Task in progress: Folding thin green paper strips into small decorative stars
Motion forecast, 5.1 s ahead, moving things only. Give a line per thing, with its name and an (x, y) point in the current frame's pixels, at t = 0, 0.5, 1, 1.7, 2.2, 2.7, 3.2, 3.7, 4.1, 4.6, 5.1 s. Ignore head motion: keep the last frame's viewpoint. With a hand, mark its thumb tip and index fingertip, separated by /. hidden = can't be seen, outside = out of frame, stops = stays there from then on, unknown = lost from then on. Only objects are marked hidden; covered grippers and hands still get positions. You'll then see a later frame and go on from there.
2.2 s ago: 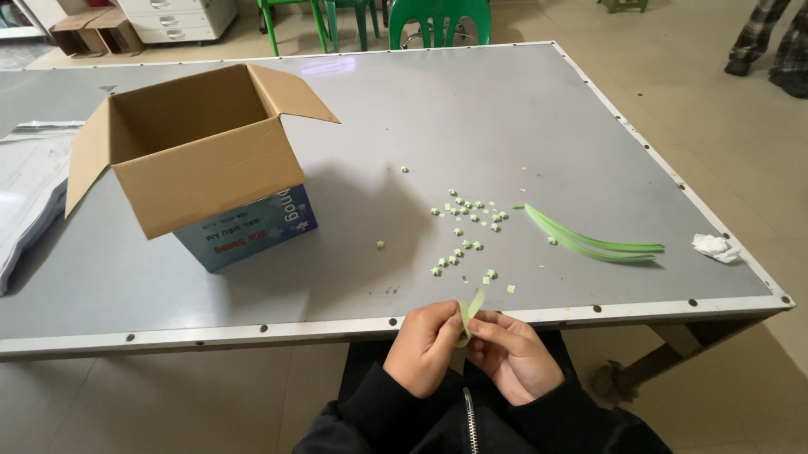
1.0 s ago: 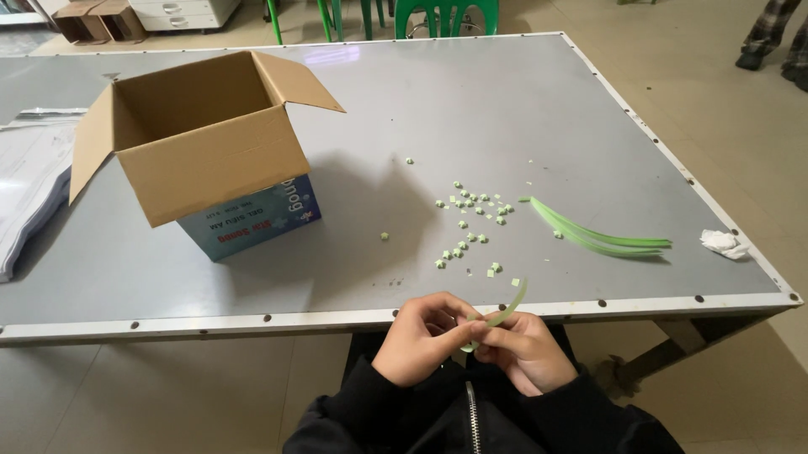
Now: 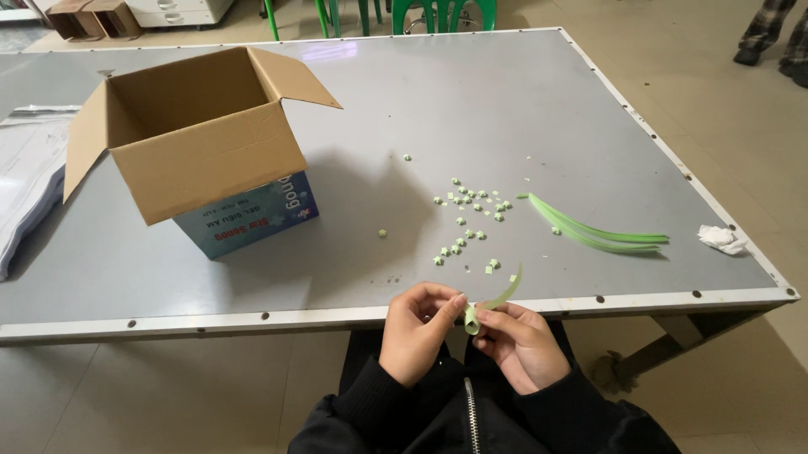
light green paper strip: (482, 309) (492, 307) (502, 303) (508, 303) (516, 302) (522, 304) (515, 301) (513, 298) (513, 294) (508, 292) (491, 292)
left hand: (464, 298)/(461, 301) (466, 306)/(462, 317) (468, 307)/(463, 318) (469, 313)/(467, 323) (466, 310)/(467, 317) (467, 313)/(470, 318) (468, 314)/(464, 335) (464, 317)/(463, 322) (466, 322)/(464, 331) (470, 332)/(470, 339) (469, 332)/(468, 333)

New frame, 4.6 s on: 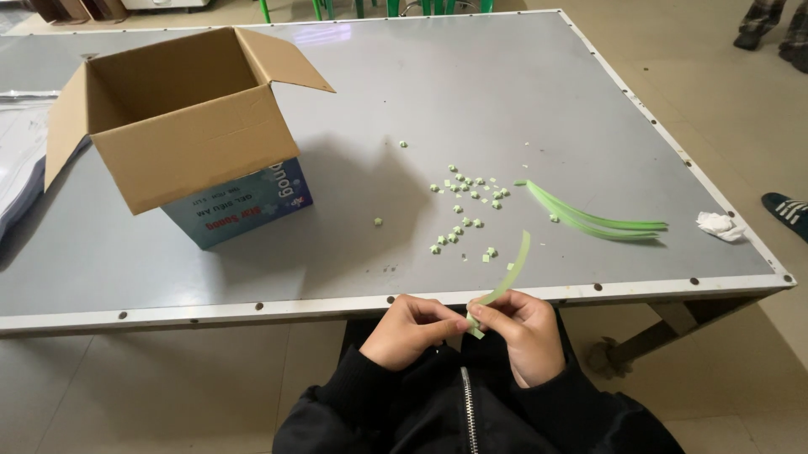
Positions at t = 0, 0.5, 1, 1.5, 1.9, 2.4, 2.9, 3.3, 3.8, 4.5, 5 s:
light green paper strip: (506, 282) (489, 283) (487, 282) (484, 281) (482, 278) (453, 279) (444, 276) (443, 276) (442, 278) (446, 278) (450, 277)
left hand: (467, 324)/(467, 331) (466, 323)/(466, 325) (470, 328)/(469, 328) (473, 327)/(468, 336) (473, 330)/(470, 335) (458, 306)/(458, 311) (454, 297)/(451, 306) (453, 296)/(450, 307) (451, 295)/(448, 310) (451, 297)/(449, 310) (462, 317)/(463, 290)
right hand: (471, 307)/(473, 310) (474, 309)/(476, 296) (478, 303)/(486, 292) (476, 305)/(486, 294) (476, 304)/(486, 297) (464, 313)/(461, 301) (466, 315)/(460, 305) (465, 317)/(459, 306) (464, 322)/(457, 311) (462, 324)/(456, 315) (466, 318)/(462, 305)

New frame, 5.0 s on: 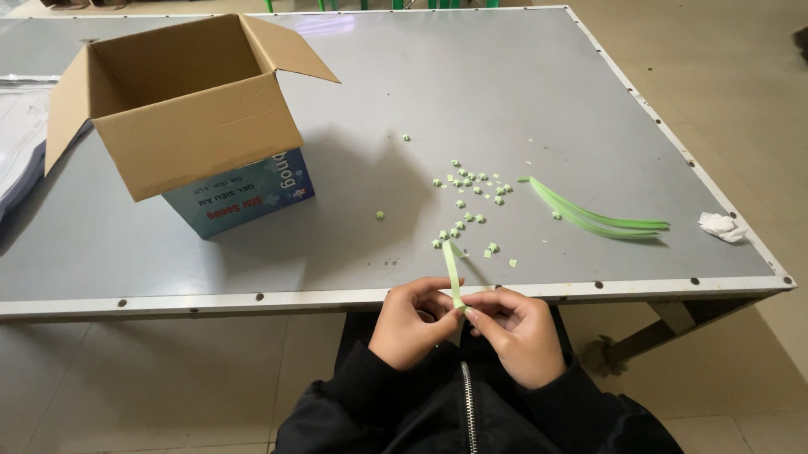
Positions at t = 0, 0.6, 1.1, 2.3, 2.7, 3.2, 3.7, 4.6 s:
left hand: (463, 312)/(465, 285) (459, 313)/(464, 291) (451, 291)/(462, 298) (452, 295)/(461, 307) (451, 297)/(462, 305) (455, 307)/(455, 314) (467, 310)/(463, 320) (459, 305)/(467, 314)
right hand: (467, 312)/(464, 299) (466, 313)/(458, 300) (463, 320)/(453, 314) (463, 327)/(450, 318) (465, 321)/(453, 304) (470, 314)/(460, 299) (465, 321)/(468, 308) (465, 315)/(469, 306)

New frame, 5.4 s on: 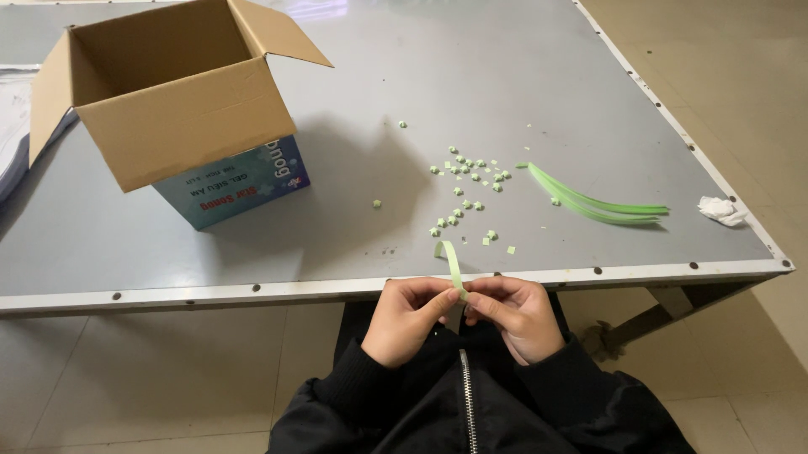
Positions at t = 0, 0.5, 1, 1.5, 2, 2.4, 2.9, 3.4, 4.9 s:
light green paper strip: (453, 264) (453, 265) (449, 264) (507, 365) (514, 362) (515, 362) (515, 364) (519, 361) (523, 374)
left hand: (460, 292)/(465, 287) (465, 295)/(471, 288) (457, 288)/(469, 289) (458, 297)/(463, 291) (455, 288)/(465, 278) (466, 289)/(469, 282) (465, 288)/(465, 279) (470, 298)/(467, 277) (469, 311)/(471, 309)
right hand: (470, 297)/(468, 286) (471, 297)/(470, 289) (490, 282)/(472, 285) (484, 298)/(478, 330) (468, 294)/(472, 283) (466, 295)/(465, 290) (468, 292)/(468, 288) (475, 295)/(473, 289) (472, 316)/(482, 312)

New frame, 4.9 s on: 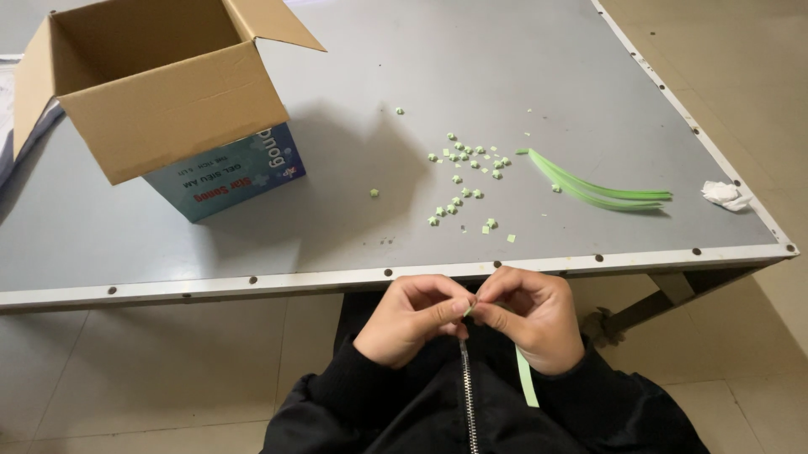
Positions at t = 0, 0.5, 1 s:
left hand: (467, 303)/(470, 300) (454, 273)/(460, 277) (455, 269)/(461, 270)
right hand: (471, 308)/(481, 303) (472, 290)/(472, 284) (472, 287)/(471, 279)

